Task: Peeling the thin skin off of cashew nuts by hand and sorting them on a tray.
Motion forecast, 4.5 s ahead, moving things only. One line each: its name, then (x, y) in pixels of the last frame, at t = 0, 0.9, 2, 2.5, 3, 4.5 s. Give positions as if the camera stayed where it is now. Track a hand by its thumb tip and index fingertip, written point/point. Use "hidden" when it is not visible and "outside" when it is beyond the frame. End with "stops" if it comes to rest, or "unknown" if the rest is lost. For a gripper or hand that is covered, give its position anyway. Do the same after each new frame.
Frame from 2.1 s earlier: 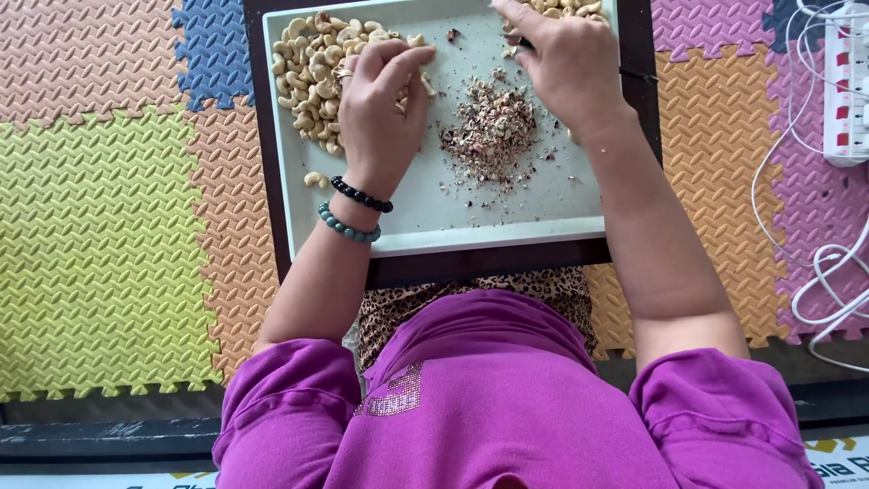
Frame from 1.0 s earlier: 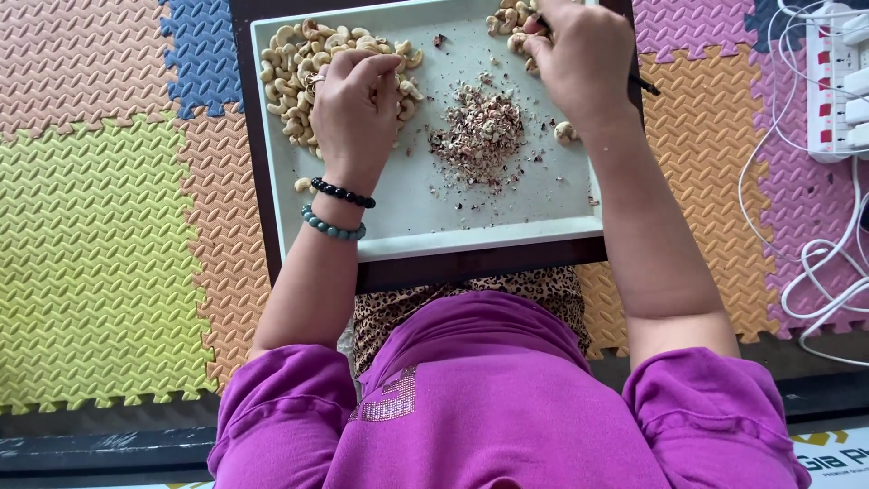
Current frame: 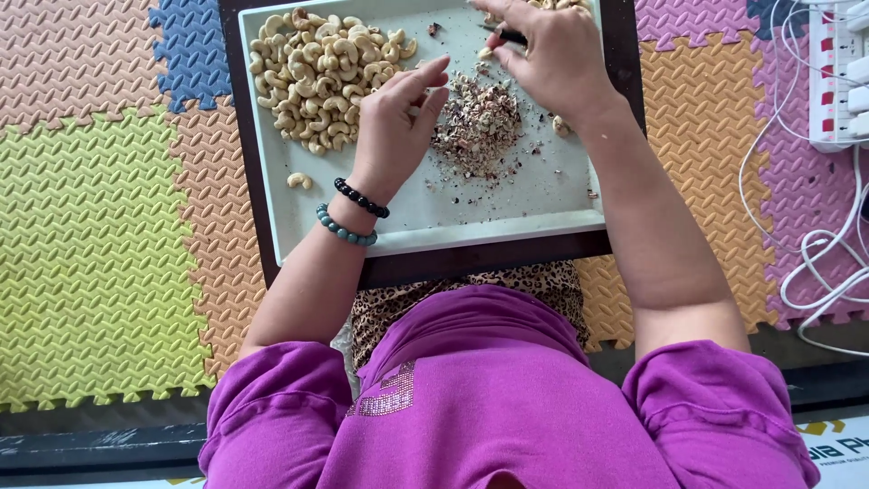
small black-handled peeling knife: (540, 48) (507, 98) (514, 115) (514, 115) (513, 113) (510, 108)
cashew nut: (485, 53) (441, 71) (452, 88) (445, 85) (450, 82) (449, 73)
left hand: (444, 95)/(447, 58) (426, 77)/(434, 54) (434, 86)/(447, 72) (432, 83)/(446, 72) (434, 85)/(444, 64) (436, 90)/(437, 63)
right hand: (489, 45)/(474, 1) (468, 88)/(461, 50) (466, 105)/(458, 82) (465, 104)/(455, 81) (467, 103)/(459, 75) (467, 93)/(460, 61)

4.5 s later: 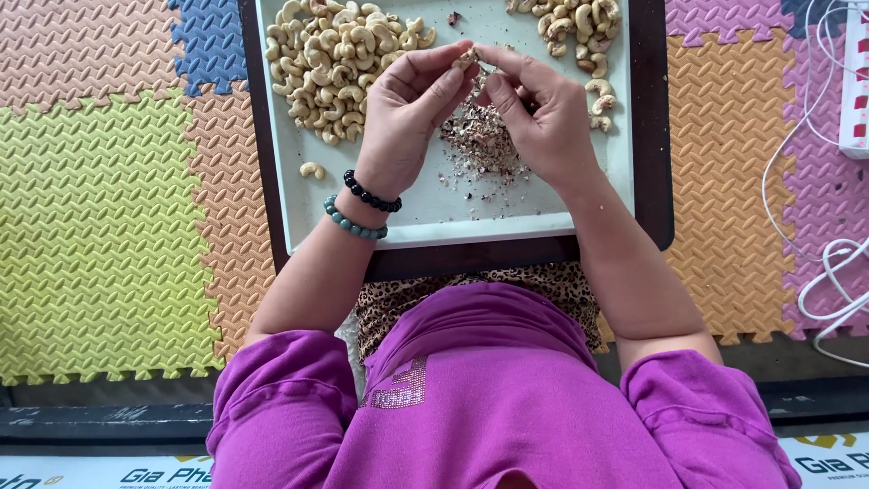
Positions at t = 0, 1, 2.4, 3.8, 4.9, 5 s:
left hand: (453, 78)/(456, 50) (461, 85)/(460, 69) (466, 90)/(458, 48) (468, 96)/(467, 65) (457, 85)/(468, 59) (453, 79)/(459, 51)
right hand: (485, 84)/(479, 49) (483, 97)/(483, 54) (481, 99)/(484, 68) (483, 93)/(480, 60) (493, 84)/(482, 55) (491, 93)/(480, 68)

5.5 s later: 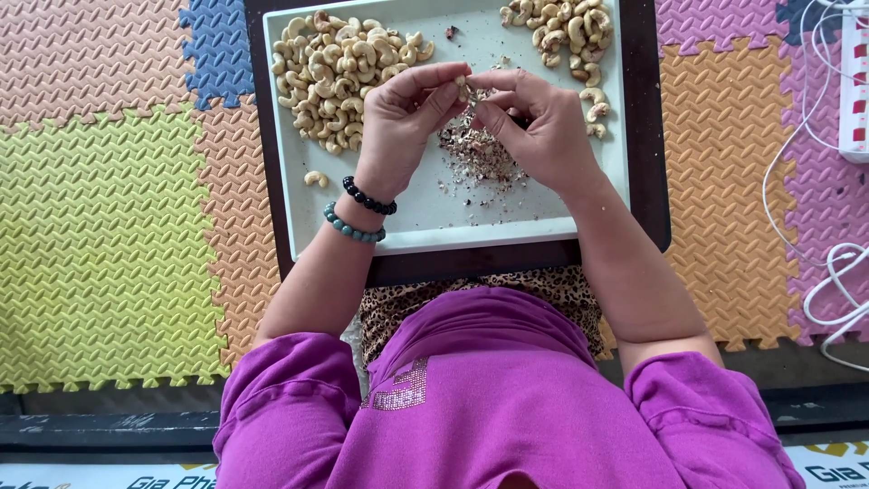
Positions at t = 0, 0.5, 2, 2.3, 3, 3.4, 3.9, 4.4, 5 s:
right hand: (474, 115)/(474, 79) (479, 105)/(473, 85) (485, 94)/(479, 73) (482, 107)/(477, 78) (481, 101)/(473, 83) (478, 106)/(473, 73) stops

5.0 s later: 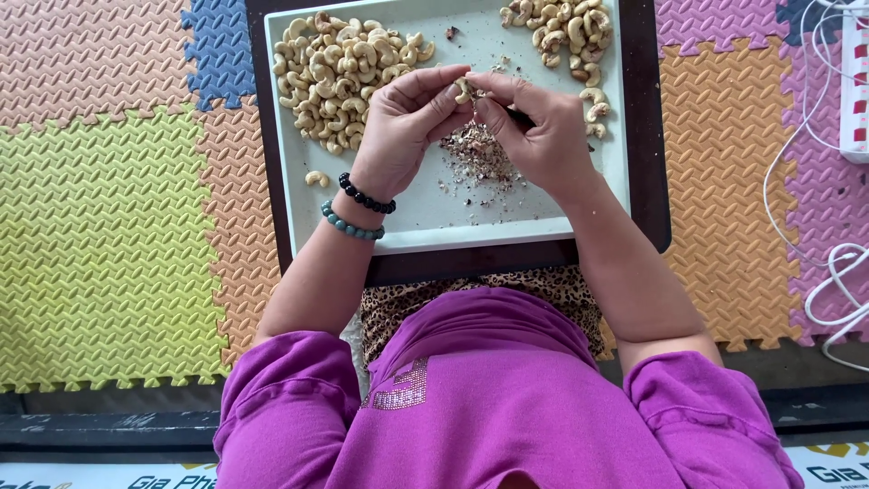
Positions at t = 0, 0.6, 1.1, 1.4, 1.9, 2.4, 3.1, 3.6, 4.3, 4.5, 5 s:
small black-handled peeling knife: (525, 118) (532, 102) (536, 106) (534, 106) (536, 106) (531, 116) (529, 112) (530, 116) (591, 39) (565, 32) (528, 55)
left hand: (450, 95)/(458, 69) (453, 97)/(461, 71) (449, 88)/(451, 64) (456, 94)/(463, 72) (444, 84)/(457, 85) (450, 89)/(462, 89) (448, 85)/(465, 91) (448, 81)/(457, 89) (397, 47)/(390, 47) (398, 64)/(390, 58) (468, 86)/(462, 54)
right hand: (479, 108)/(474, 76) (489, 99)/(487, 69) (491, 100)/(489, 68) (489, 101)/(485, 70) (493, 92)/(486, 66) (485, 98)/(478, 73) (488, 98)/(482, 69) (482, 98)/(475, 74) (539, 4)/outside (517, 15)/outside (457, 56)/outside

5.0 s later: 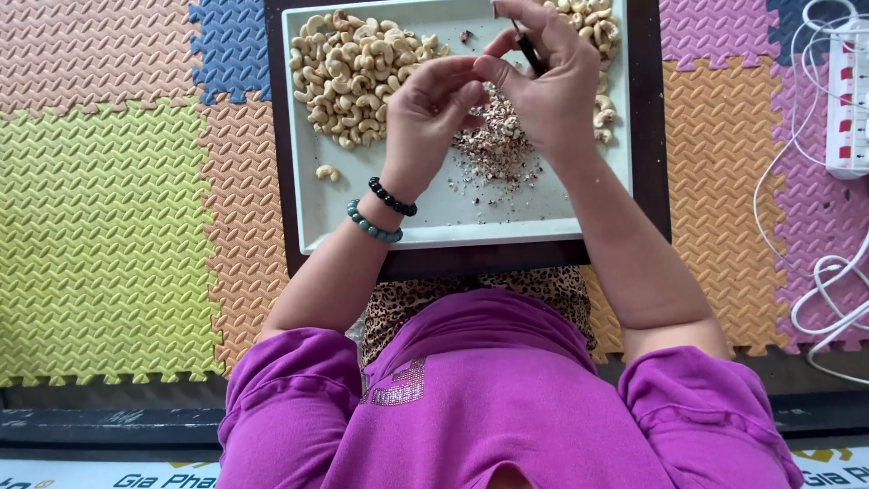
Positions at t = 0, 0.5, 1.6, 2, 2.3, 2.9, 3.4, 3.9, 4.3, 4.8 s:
small black-handled peeling knife: (538, 65) (538, 82) (548, 84) (544, 89) (576, 67) (574, 30) (529, 89) (524, 112) stops
cashew nut: (481, 68) (475, 76) (471, 81) (476, 84) (464, 78) hidden hidden hidden hidden hidden
cashew nut: hidden hidden hidden hidden hidden (521, 28) (453, 69) (459, 72) stops
left hand: (478, 94)/(473, 63) (471, 87)/(476, 68) (460, 91)/(467, 64) (476, 101)/(462, 59) (462, 85)/(454, 56) (448, 80)/(449, 56) (449, 82)/(454, 62) (455, 84)/(461, 62) (457, 86)/(464, 65) (459, 92)/(464, 74)
right hand: (469, 64)/(495, 5) (480, 80)/(503, 24) (483, 79)/(519, 9) (479, 91)/(515, 9) (518, 50)/(540, 13) (513, 22)/(531, 8) (500, 68)/(489, 38) (477, 101)/(469, 74) (478, 103)/(467, 77) (478, 102)/(470, 82)

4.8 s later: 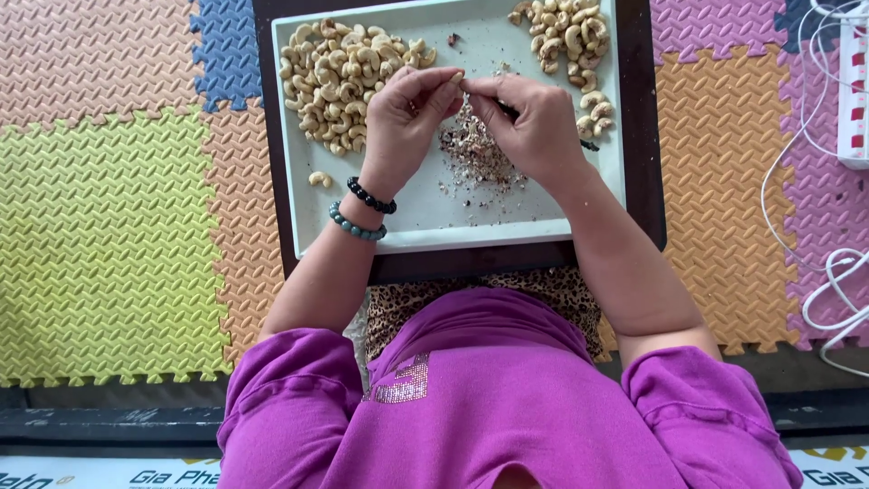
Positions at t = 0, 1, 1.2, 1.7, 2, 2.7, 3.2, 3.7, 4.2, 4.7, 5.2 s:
left hand: (455, 97)/(460, 79) (457, 99)/(453, 64) (456, 98)/(451, 67) (453, 97)/(451, 69) (450, 97)/(451, 71) (449, 96)/(450, 65) (458, 107)/(460, 80) (462, 111)/(460, 82) (461, 106)/(460, 75) (454, 98)/(458, 68) (457, 101)/(459, 77)
right hand: (474, 106)/(465, 87) (471, 104)/(467, 73) (469, 104)/(462, 77) (469, 100)/(462, 78) (474, 101)/(467, 76) (478, 98)/(475, 68) (473, 103)/(467, 74) (476, 100)/(469, 72) (478, 93)/(471, 70) (476, 104)/(471, 63) (474, 97)/(473, 61)

